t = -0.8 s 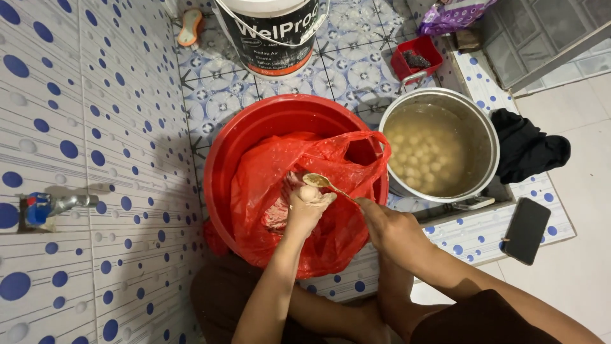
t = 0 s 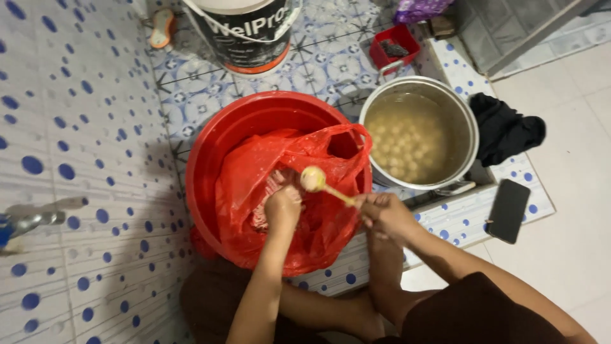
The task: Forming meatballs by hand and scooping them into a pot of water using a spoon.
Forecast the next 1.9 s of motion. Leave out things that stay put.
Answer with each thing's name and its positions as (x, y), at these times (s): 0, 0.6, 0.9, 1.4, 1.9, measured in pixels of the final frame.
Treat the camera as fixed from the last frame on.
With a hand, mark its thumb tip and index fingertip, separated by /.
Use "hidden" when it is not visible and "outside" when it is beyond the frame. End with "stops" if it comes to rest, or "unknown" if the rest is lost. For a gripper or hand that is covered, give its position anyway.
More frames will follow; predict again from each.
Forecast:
gold metal spoon: (332, 191) (417, 134) (423, 129) (420, 144) (426, 152)
pale raw meatball: (310, 178) (395, 136) hidden hidden hidden
left hand: (295, 197)/(297, 195) (293, 208)/(292, 212) (308, 210)/(298, 211) (291, 197)/(287, 182) (280, 169)/(281, 178)
right hand: (362, 202)/(356, 205) (431, 155)/(426, 147) (433, 149)/(426, 148) (437, 165)/(428, 163) (444, 174)/(434, 171)

